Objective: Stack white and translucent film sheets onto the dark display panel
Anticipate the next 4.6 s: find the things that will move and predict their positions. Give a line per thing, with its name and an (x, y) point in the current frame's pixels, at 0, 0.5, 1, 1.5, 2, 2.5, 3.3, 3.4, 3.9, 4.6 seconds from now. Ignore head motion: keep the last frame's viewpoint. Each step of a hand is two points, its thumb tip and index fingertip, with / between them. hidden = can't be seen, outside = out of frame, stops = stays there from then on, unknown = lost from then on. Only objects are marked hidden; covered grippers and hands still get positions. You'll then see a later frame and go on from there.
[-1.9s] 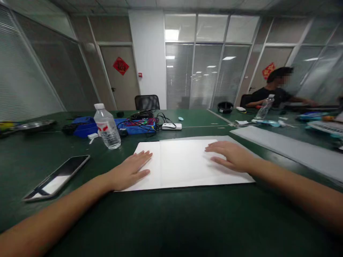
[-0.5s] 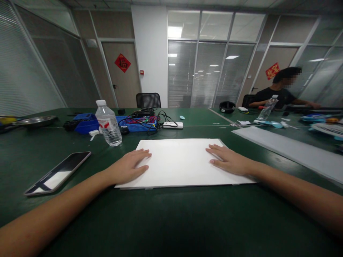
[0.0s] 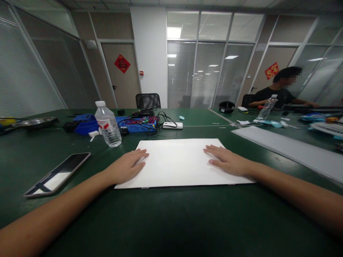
translucent film sheet: (294, 151) (294, 151) (294, 151) (294, 151) (294, 151) (297, 150) (212, 155) (210, 157) (200, 160) (189, 163)

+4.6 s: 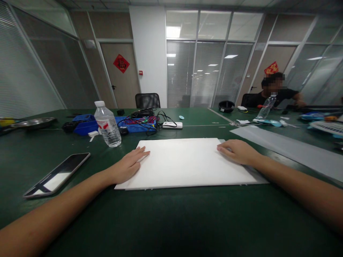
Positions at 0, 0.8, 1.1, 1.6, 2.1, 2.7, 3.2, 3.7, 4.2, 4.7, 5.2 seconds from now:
translucent film sheet: (293, 150) (293, 150) (293, 150) (293, 150) (293, 150) (293, 150) (293, 150) (294, 148) (290, 149) (287, 147) (213, 151)
left hand: (142, 163)/(149, 153) (147, 165)/(149, 153) stops
right hand: (219, 149)/(217, 150) (213, 156)/(209, 149) (213, 156)/(209, 149) (212, 157)/(209, 149) (212, 156)/(209, 149) (213, 157)/(209, 149) (240, 140)/(245, 134) (252, 141)/(257, 143) (247, 143)/(251, 145) (248, 142)/(243, 135) (210, 161)/(200, 155)

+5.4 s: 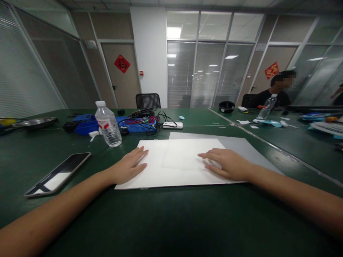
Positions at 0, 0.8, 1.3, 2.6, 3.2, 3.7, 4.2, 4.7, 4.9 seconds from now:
translucent film sheet: (212, 153) (193, 164) (183, 163) (182, 162) stops
left hand: (147, 164)/(147, 151) (148, 164)/(149, 152) (139, 161)/(147, 152) (144, 163)/(146, 151) (146, 161)/(148, 150) (147, 163)/(148, 151) (147, 164)/(147, 151) (147, 164)/(147, 152) (145, 159)/(146, 151)
right hand: (208, 165)/(198, 156) (208, 161)/(204, 155) (215, 154)/(213, 153) (208, 160)/(207, 152) (209, 160)/(208, 153) (208, 164)/(204, 154) (209, 191)/(195, 167) (208, 186)/(198, 177) (210, 189)/(201, 187)

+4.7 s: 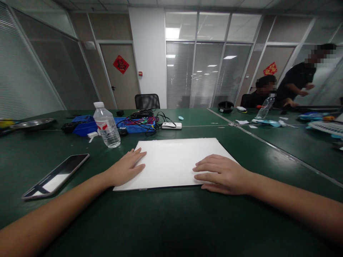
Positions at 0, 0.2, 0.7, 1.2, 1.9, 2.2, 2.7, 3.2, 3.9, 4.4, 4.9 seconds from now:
dark display panel: hidden hidden (177, 179) (182, 162) (213, 130) (253, 132) (263, 132) (262, 135) (185, 170) (185, 172) (178, 167)
translucent film sheet: (180, 162) (180, 161) (179, 155) (181, 148) hidden hidden hidden hidden (299, 148) (299, 148) (290, 148)
white backing sheet: hidden hidden (179, 156) (182, 150) hidden hidden hidden hidden hidden hidden hidden
left hand: (145, 165)/(145, 153) (143, 160)/(144, 152) (131, 159)/(139, 151) (139, 164)/(144, 151) (137, 158)/(138, 146) (138, 159)/(139, 148) (139, 158)/(139, 149) (139, 158)/(139, 149) (139, 151)/(141, 152) (138, 157)/(139, 149) (130, 152)/(132, 149)
right hand: (205, 186)/(195, 178) (207, 190)/(198, 188) (211, 183)/(205, 182) (216, 163)/(209, 161) (244, 123)/(240, 116) (271, 116)/(272, 110) (273, 123)/(273, 122) (268, 123)/(266, 122) (216, 196)/(207, 188) (240, 142)/(238, 135) (251, 142)/(253, 144)

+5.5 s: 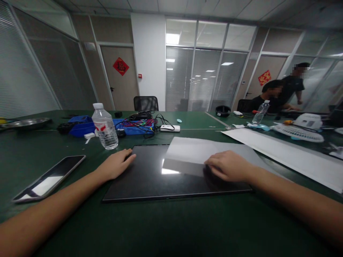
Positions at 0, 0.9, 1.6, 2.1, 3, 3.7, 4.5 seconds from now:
dark display panel: (161, 178) (161, 178) (161, 178) (177, 199) (177, 190) (178, 185) (178, 185)
translucent film sheet: (209, 156) (181, 168) (179, 170) (178, 170) (176, 166) (179, 164) (180, 163)
left hand: (136, 155)/(133, 151) (139, 158)/(138, 150) (133, 161)/(137, 151) (138, 162)/(139, 151) (139, 164)/(140, 152) (137, 159)/(136, 151) (136, 160)/(137, 151)
right hand: (211, 168)/(207, 167) (211, 161)/(206, 161) (210, 177)/(201, 172) (215, 203)/(194, 180) (212, 189)/(194, 173) (208, 186)/(192, 171) (217, 152)/(220, 152)

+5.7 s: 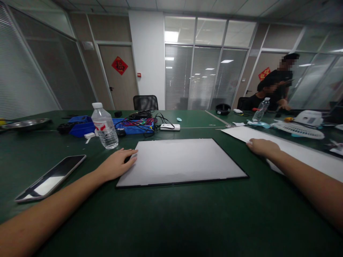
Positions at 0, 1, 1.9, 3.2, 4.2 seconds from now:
translucent film sheet: (287, 150) (205, 156) (181, 159) (180, 160) (178, 161)
right hand: (247, 144)/(251, 144) (206, 170)/(202, 168) (207, 162)/(204, 161) (204, 171)/(198, 165) (238, 141)/(242, 144)

